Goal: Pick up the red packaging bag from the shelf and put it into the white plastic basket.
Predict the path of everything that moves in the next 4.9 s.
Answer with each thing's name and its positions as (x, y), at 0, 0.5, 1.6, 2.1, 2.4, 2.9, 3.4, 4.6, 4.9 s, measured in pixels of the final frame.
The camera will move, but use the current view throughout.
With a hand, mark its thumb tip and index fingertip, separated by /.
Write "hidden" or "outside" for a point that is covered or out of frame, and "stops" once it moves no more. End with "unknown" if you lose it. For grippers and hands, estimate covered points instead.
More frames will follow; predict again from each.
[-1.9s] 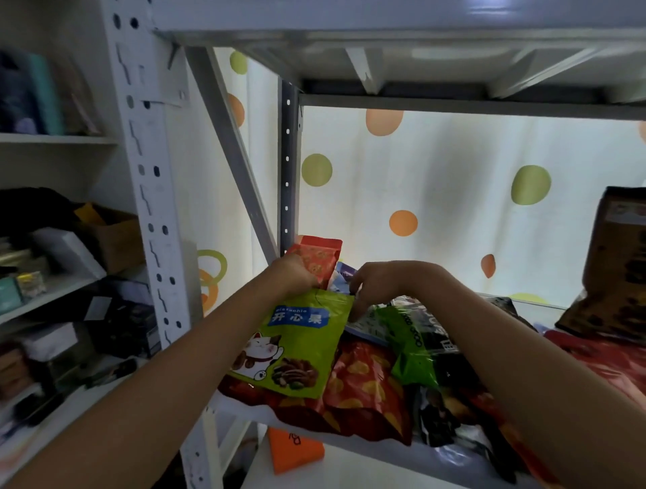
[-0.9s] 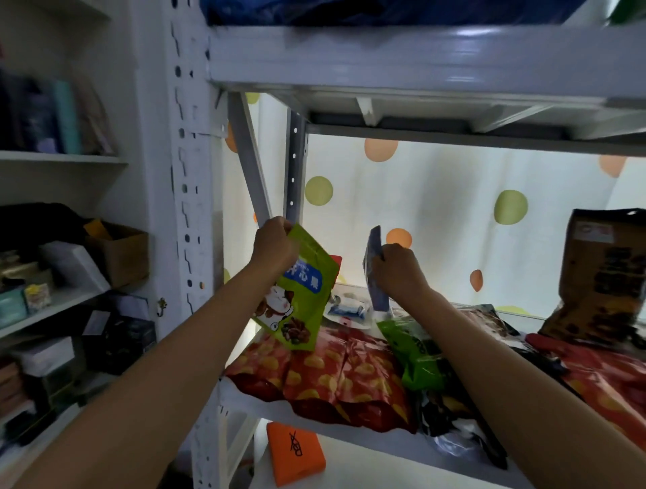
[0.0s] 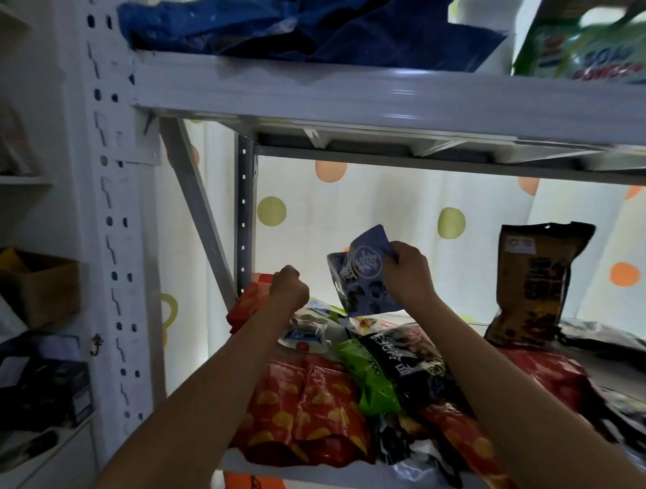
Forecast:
blue blueberry snack pouch: (363, 272) (352, 269) (329, 267) (338, 267) (339, 278) (336, 297) (332, 320) stops
small white and blue snack packet: (306, 333) (306, 333) (306, 333) (306, 333) (306, 333) (306, 333) (309, 340) (309, 286) (306, 284)
left hand: (302, 288)/(296, 276) (317, 274)/(298, 273) (278, 288)/(299, 287) (276, 267)/(289, 256) (283, 274)/(284, 258) (283, 321)/(294, 324) (286, 337)/(297, 338) (276, 251)/(277, 252) (280, 262)/(269, 251)
right hand: (389, 257)/(387, 267) (389, 256)/(379, 248) (366, 284)/(362, 268) (380, 277)/(372, 271) (374, 289)/(367, 283) (365, 288)/(365, 294) (378, 304)/(379, 302) (312, 301)/(308, 292) (311, 297)/(308, 288)

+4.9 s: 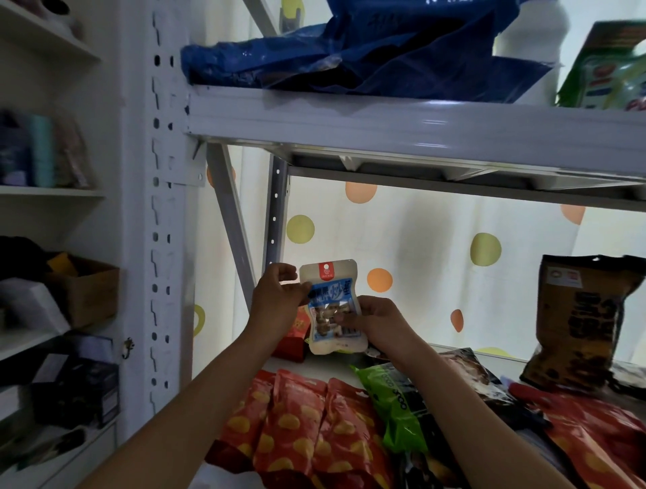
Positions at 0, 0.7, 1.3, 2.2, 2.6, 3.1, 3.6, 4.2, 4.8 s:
small white and blue snack packet: (333, 307) (306, 292) (299, 314) (301, 359) stops
black and green noodle bag: (424, 400) (424, 400) (424, 400) (424, 400) (416, 402) (417, 397) (497, 438) outside hidden
left hand: (308, 282)/(297, 271) (307, 293)/(307, 283) (287, 311)/(285, 312) (377, 387)/(374, 382) (406, 422)/(403, 408) (381, 416)/(383, 414) (389, 402)/(377, 426) outside unknown
right hand: (337, 319)/(335, 310) (325, 327)/(311, 297) (318, 341)/(314, 328) (397, 369)/(402, 381) (462, 442)/(438, 389) (456, 375)/(453, 376) (536, 379)/(487, 344) outside unknown

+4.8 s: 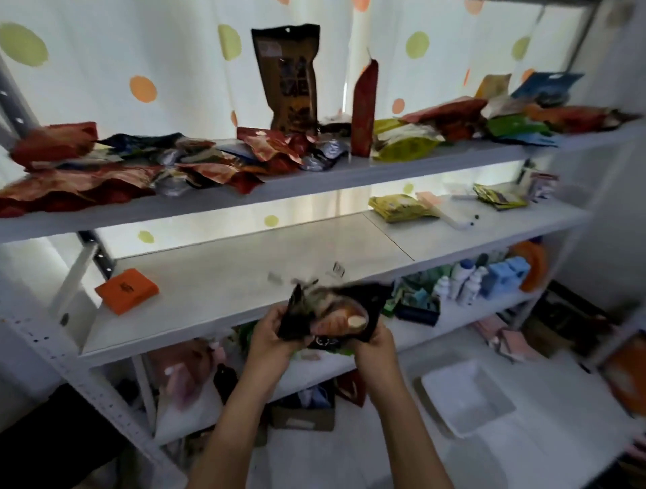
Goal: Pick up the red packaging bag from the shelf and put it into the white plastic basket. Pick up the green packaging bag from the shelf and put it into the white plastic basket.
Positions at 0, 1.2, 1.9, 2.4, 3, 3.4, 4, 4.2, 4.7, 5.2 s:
black and green noodle bag: (333, 315) (420, 344) (488, 335) (526, 341) (494, 378) (465, 415) stops
left hand: (308, 335)/(302, 318) (392, 325)/(391, 307) (475, 304)/(484, 298) (516, 303)/(522, 301) (495, 347)/(497, 348) (471, 391)/(470, 390) (466, 399)/(471, 396) (484, 383)/(491, 382) (522, 306)/(528, 292) (459, 221)/(465, 195)
right hand: (347, 342)/(343, 318) (415, 337)/(421, 333) (501, 324)/(504, 323) (541, 323)/(541, 318) (510, 369)/(512, 366) (477, 403)/(479, 404) (480, 408)/(477, 406) (504, 396)/(501, 395) (544, 320)/(542, 313) (478, 220)/(475, 209)

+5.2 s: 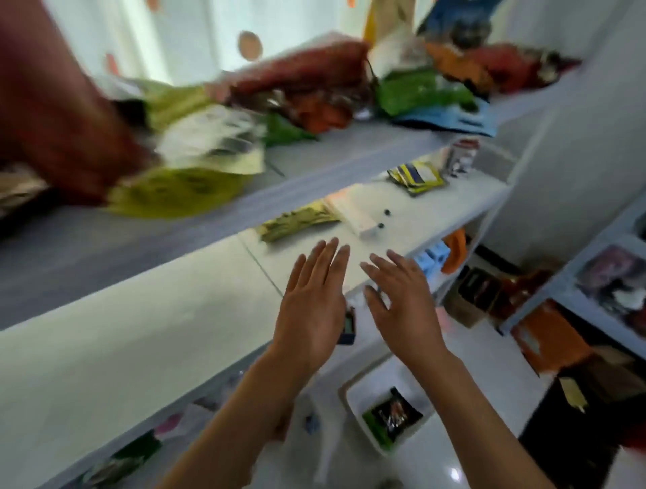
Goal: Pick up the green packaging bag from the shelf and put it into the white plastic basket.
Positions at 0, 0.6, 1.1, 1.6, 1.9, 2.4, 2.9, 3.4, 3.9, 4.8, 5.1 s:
right hand: (370, 286)/(364, 264) outside unknown

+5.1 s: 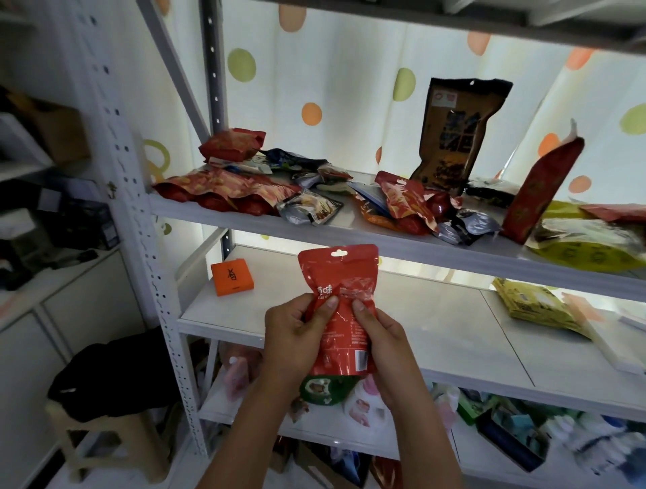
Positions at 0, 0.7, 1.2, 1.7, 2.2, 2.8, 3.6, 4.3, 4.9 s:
red chestnut pouch: (340, 310) (315, 269) (339, 310) (338, 308) (340, 203) (332, 204) (342, 198) (342, 208) (342, 208)
red chestnut pouch with torn top: (406, 202) (406, 202) (406, 202) (406, 202) (406, 202) (399, 196) (399, 199) (437, 268) (394, 342)
left hand: (335, 297)/(337, 298) (320, 265)/(323, 257) (325, 292)/(336, 295) (332, 300)/(333, 298) (348, 232)/(335, 211) (342, 183)/(326, 190) (358, 204)/(358, 192) (442, 262)/(436, 267) (372, 336)/(386, 330)
right hand: (354, 302)/(344, 302) (356, 259)/(328, 255) (361, 326)/(352, 319) (357, 322)/(351, 315) (359, 209)/(352, 210) (396, 196)/(400, 201) (403, 213)/(413, 209) (458, 307)/(454, 282) (424, 352)/(404, 346)

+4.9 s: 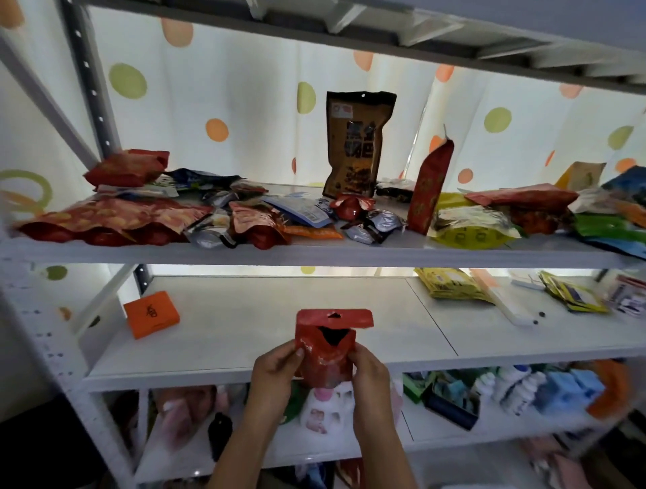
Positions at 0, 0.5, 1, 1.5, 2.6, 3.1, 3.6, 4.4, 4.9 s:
red chestnut pouch with torn top: (329, 348) (298, 351) (377, 404) (508, 466) outside outside (634, 483) outside outside
left hand: (302, 349)/(314, 340) (268, 359)/(278, 345) (355, 388)/(360, 380) (482, 438)/(488, 432) outside (629, 443)/(634, 443) (606, 470)/(616, 473) outside outside
right hand: (353, 353)/(333, 351) (324, 360)/(306, 369) (401, 409)/(385, 398) (545, 481)/(526, 473) outside outside outside outside outside

